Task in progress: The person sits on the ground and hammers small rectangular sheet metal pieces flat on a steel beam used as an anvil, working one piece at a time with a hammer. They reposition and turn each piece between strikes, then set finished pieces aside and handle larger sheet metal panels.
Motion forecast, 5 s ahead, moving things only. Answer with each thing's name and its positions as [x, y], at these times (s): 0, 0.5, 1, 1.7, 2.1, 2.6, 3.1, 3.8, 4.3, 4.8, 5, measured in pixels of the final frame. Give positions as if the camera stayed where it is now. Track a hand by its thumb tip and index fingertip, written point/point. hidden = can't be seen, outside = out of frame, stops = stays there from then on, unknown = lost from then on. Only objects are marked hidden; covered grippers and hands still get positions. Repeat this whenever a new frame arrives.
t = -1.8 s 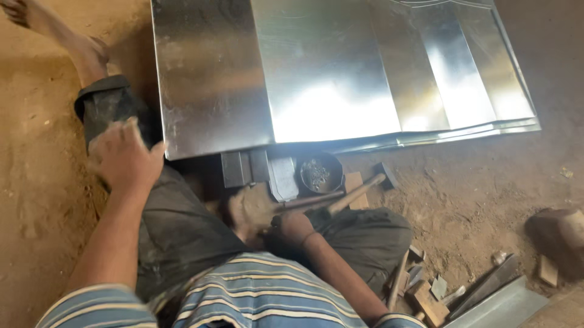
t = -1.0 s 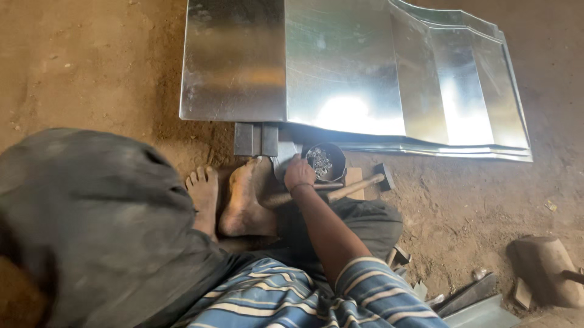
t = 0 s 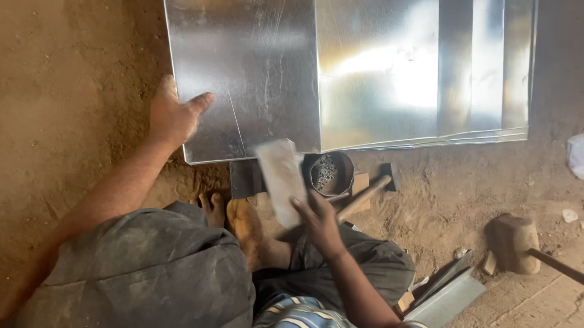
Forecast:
small rectangular metal plate with clipped corners: [281, 182] [258, 157] [250, 144] [257, 157] [259, 155] [255, 153] [254, 153] [254, 154] [257, 156] [265, 155] [265, 155]
large shiny creased sheet metal panel: [356, 68] [369, 102] [376, 128] stops
left hand: [210, 93]/[168, 75] [229, 154]/[245, 145] [244, 159]/[238, 146] [257, 149]/[257, 134] [228, 136]/[236, 131] [226, 160]/[238, 148] [238, 184]/[241, 148] [238, 184]/[242, 150] [240, 185]/[248, 151] [272, 190]/[280, 177] [252, 174]/[252, 171]
right hand: [297, 199]/[299, 203] [265, 172]/[265, 185] [261, 186]/[268, 168] [266, 176]/[270, 193] [267, 172]/[274, 190] [265, 170]/[268, 185] [262, 171]/[264, 185] [262, 174]/[265, 185] [314, 173]/[322, 175] [337, 178]/[335, 177] [339, 161]/[339, 160]

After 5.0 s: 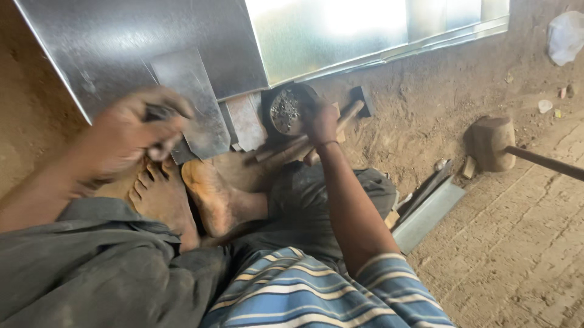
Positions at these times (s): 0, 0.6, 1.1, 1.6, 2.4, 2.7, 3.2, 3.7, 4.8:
large shiny creased sheet metal panel: [297, 38] [297, 38] [297, 38] [297, 38] [319, 54] [306, 48] [294, 27] stops
steel hammer with wooden handle: [343, 122] [343, 122] [343, 122] [343, 122] [343, 122] [343, 127] [356, 136] [196, 107] [205, 128]
short dark steel punch: [160, 114] [151, 117] [143, 119] [141, 108] [136, 88] hidden hidden hidden [120, 83]
left hand: [184, 128]/[188, 124] [131, 117]/[139, 130] [144, 129]/[150, 103] [156, 108]/[182, 84] [114, 107]/[165, 80] [149, 119]/[181, 98] [160, 115]/[188, 95] [152, 119]/[187, 92] [148, 95]/[136, 88]
right hand: [296, 92]/[297, 91] [297, 115]/[295, 115] [287, 102]/[290, 99] [254, 112]/[253, 106] [266, 87]/[272, 88] [329, 116]/[339, 117] [334, 146]/[335, 148] [241, 132]/[239, 91] [241, 125]/[239, 87]

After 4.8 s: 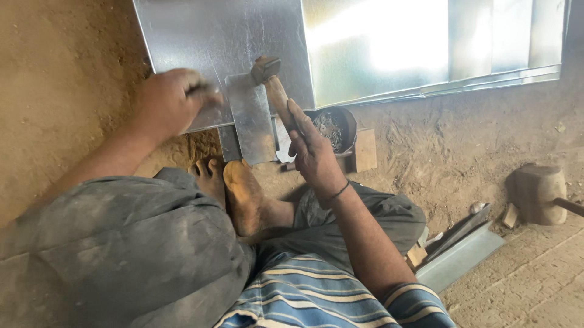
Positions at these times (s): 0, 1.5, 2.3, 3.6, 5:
steel hammer with wooden handle: [283, 109] [317, 124] [339, 91] [477, 169] [319, 131]
short dark steel punch: [199, 89] [242, 73] [258, 122] [258, 123] [247, 56]
left hand: [218, 101]/[209, 95] [258, 82]/[251, 75] [243, 130]/[254, 117] [246, 133]/[249, 120] [259, 62]/[254, 64]
right hand: [289, 133]/[292, 102] [321, 151]/[313, 159] [349, 131]/[343, 142] [335, 133]/[327, 143] [320, 167]/[320, 171]

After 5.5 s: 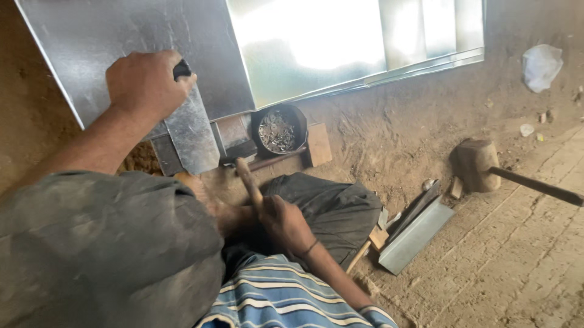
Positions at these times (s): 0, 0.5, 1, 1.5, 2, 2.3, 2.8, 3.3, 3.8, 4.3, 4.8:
small rectangular metal plate with clipped corners: [191, 128] [191, 128] [188, 124] [183, 87] [183, 117] [185, 130] [185, 134] [179, 130] [165, 137] stops
large shiny creased sheet metal panel: [287, 47] [287, 47] [287, 47] [257, 23] [218, 36] [220, 52] outside stops
steel hammer with wooden handle: [254, 193] [254, 199] [254, 199] [254, 199] [254, 199] [253, 187] [210, 138] [188, 115] [223, 152] [233, 143] [197, 141]
short dark steel punch: [181, 70] [132, 78] hidden hidden hidden hidden hidden hidden [142, 123] [117, 62] [135, 88]
left hand: [192, 79]/[173, 72] [162, 82]/[154, 72] [130, 134]/[162, 111] [108, 96]/[127, 81] [138, 124]/[154, 110] [144, 138]/[168, 121] [142, 142]/[166, 119] [147, 140]/[167, 118] [141, 137]/[141, 109] [137, 76]/[138, 59] [151, 95]/[147, 81]
right hand: [263, 210]/[266, 200] [268, 115]/[266, 112] [272, 114]/[274, 116] [155, 103]/[147, 85] [221, 157]/[228, 142] [248, 194]/[251, 182] [222, 163]/[219, 122] [196, 137]/[193, 100] [226, 162]/[228, 134] [240, 165]/[240, 165] [215, 161]/[222, 167]

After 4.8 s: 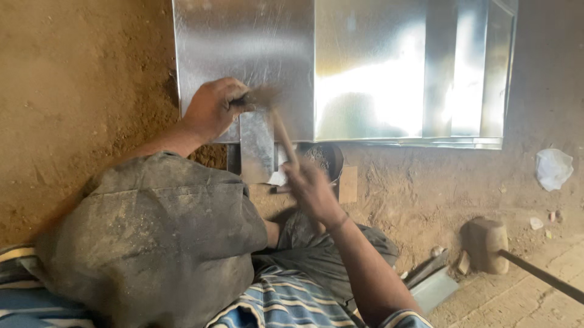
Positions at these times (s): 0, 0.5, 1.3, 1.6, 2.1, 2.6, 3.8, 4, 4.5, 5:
small rectangular metal plate with clipped corners: [256, 144] [256, 144] [256, 144] [256, 144] [256, 144] [256, 144] [254, 144] [257, 145] [258, 77] [258, 100]
steel hammer with wooden handle: [288, 150] [465, 179] [350, 129] [328, 119] [280, 142] [281, 155] [286, 221] [286, 221] [286, 221] [282, 210]
short dark steel punch: [241, 99] [232, 166] [235, 162] [235, 160] [235, 161] [237, 159] hidden hidden hidden hidden
left hand: [251, 107]/[251, 97] [246, 165]/[245, 147] [231, 165]/[246, 148] [236, 165]/[246, 148] [235, 171]/[250, 145] [238, 172]/[251, 137] [243, 187]/[253, 129] [239, 166]/[255, 128] [270, 86]/[246, 76] [308, 72]/[316, 23]
right hand: [294, 169]/[294, 177] [403, 199]/[389, 197] [433, 196]/[420, 195] [316, 167]/[315, 169] [287, 166]/[285, 179] [279, 177]/[278, 187] [274, 188]/[260, 129] [271, 157]/[258, 126] [262, 101]/[275, 90] [276, 233]/[282, 210]

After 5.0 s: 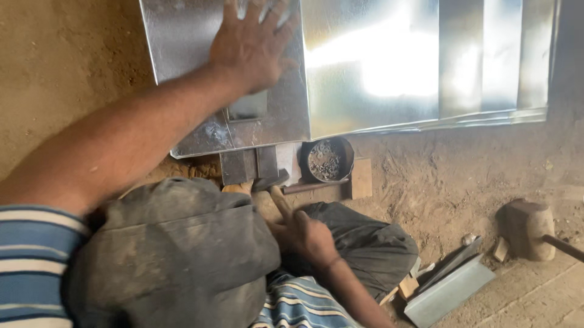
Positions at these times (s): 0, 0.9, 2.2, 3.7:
small rectangular metal plate with clipped corners: [248, 100] [244, 95] [243, 83] hidden
large shiny creased sheet metal panel: [356, 64] [356, 64] [359, 57] [96, 57]
steel hammer with wooden handle: [286, 211] [281, 160] [302, 230] [302, 230]
left hand: [298, 63]/[301, 7] [289, 64]/[288, 14] [208, 95]/[179, 71] [136, 164]/[155, 123]
right hand: [283, 233]/[289, 210] [283, 175]/[280, 183] [315, 221]/[316, 210] [318, 94]/[313, 108]

